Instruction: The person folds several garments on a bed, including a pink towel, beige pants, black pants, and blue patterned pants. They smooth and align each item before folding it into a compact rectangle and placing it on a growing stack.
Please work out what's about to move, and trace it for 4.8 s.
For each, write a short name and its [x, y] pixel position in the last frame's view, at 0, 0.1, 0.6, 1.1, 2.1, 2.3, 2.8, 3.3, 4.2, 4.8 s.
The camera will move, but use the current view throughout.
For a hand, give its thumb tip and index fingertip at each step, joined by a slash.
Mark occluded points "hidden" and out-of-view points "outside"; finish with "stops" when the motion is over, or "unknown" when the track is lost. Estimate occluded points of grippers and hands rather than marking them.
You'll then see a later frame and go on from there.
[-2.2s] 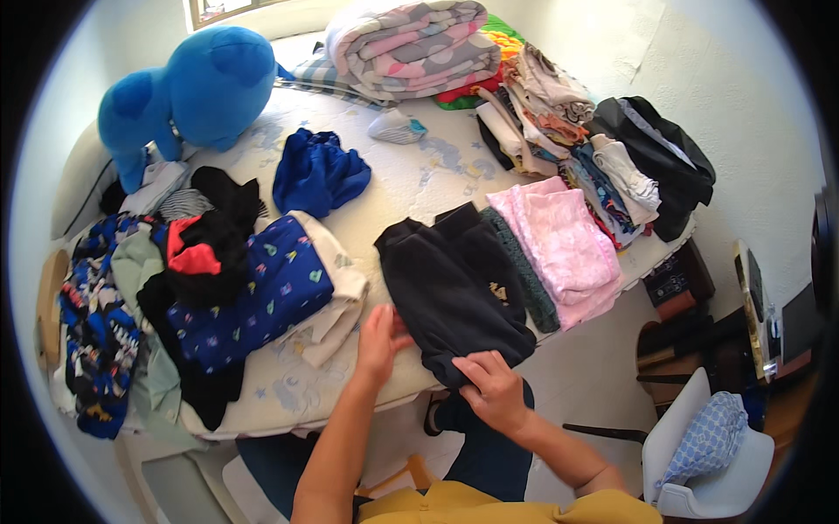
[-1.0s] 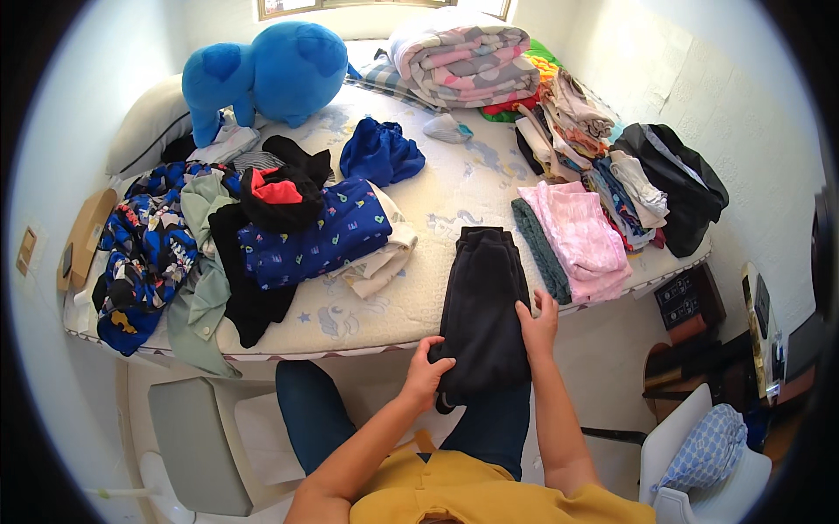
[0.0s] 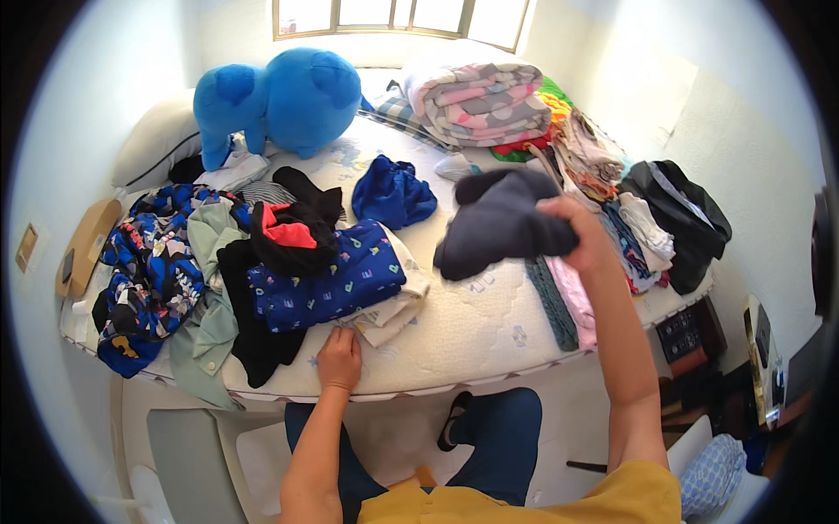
black pants: [505, 223] [505, 166] [492, 227] [482, 220] [492, 228] stops
blue patterned pants: [330, 278] [330, 278] [330, 278] [330, 278] [417, 332] [422, 365] [421, 366] [406, 371] [504, 358] [663, 411]
left hand: [354, 338]/[353, 335] [352, 340]/[352, 338] [353, 344]/[353, 339] [355, 344]/[354, 340] [356, 347]/[365, 333] [352, 371]/[390, 355] [348, 347]/[373, 339] [355, 344]/[379, 340] [429, 332]/[439, 318] [637, 369]/[640, 347]
right hand: [547, 206]/[541, 199] [548, 162]/[541, 159] [509, 251]/[518, 247] [473, 262]/[473, 242] [495, 342]/[491, 333] [503, 367]/[498, 354] [507, 366]/[493, 365] [480, 369]/[483, 355] [585, 335]/[587, 316] [721, 377]/[723, 357]

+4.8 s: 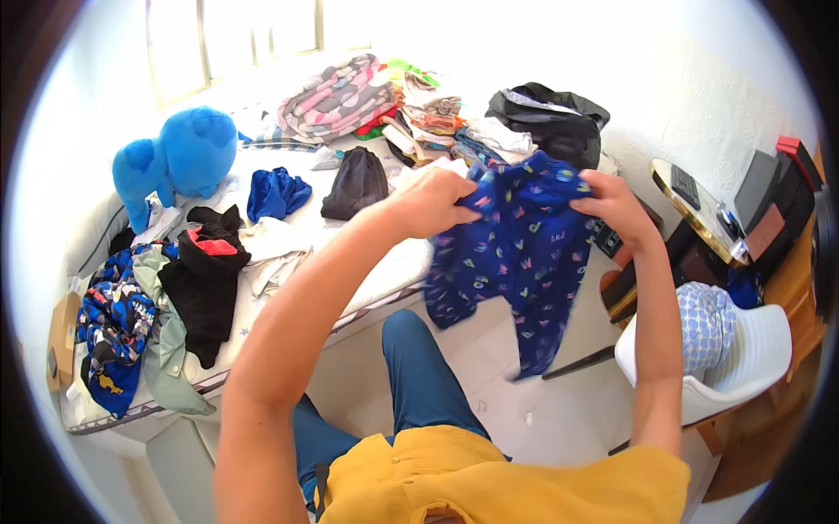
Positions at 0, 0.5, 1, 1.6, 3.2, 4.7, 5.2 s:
blue patterned pants: [518, 242] [474, 181] [380, 212] [301, 338] [298, 341] [298, 350] [299, 350]
left hand: [462, 215]/[459, 199] [406, 145]/[419, 150] [282, 178]/[290, 178] [216, 368]/[228, 359] [228, 389]/[229, 380] [246, 409]/[245, 403] [258, 414]/[259, 409]
right hand: [582, 196]/[575, 180] [555, 142]/[548, 139] [459, 128]/[452, 127] [263, 391]/[250, 381] [394, 365]/[392, 367] [453, 305]/[444, 303] [456, 306]/[446, 303]

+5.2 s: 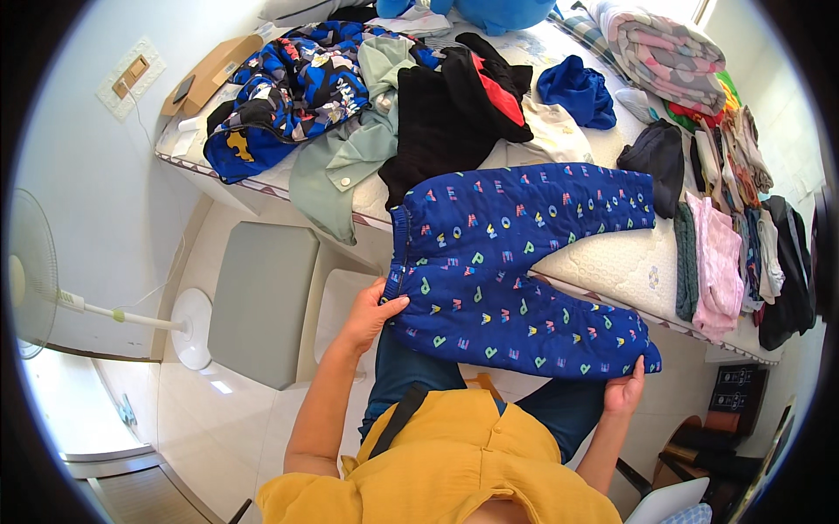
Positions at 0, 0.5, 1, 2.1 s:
blue patterned pants: [505, 269] [509, 271] [512, 271] [520, 225]
left hand: [409, 299]/[414, 292] [417, 303]/[422, 295] [407, 320]/[408, 308] [393, 233]/[391, 227]
right hand: [642, 355]/[637, 343] [643, 355]/[636, 342] [647, 363]/[645, 354] [637, 226]/[639, 224]

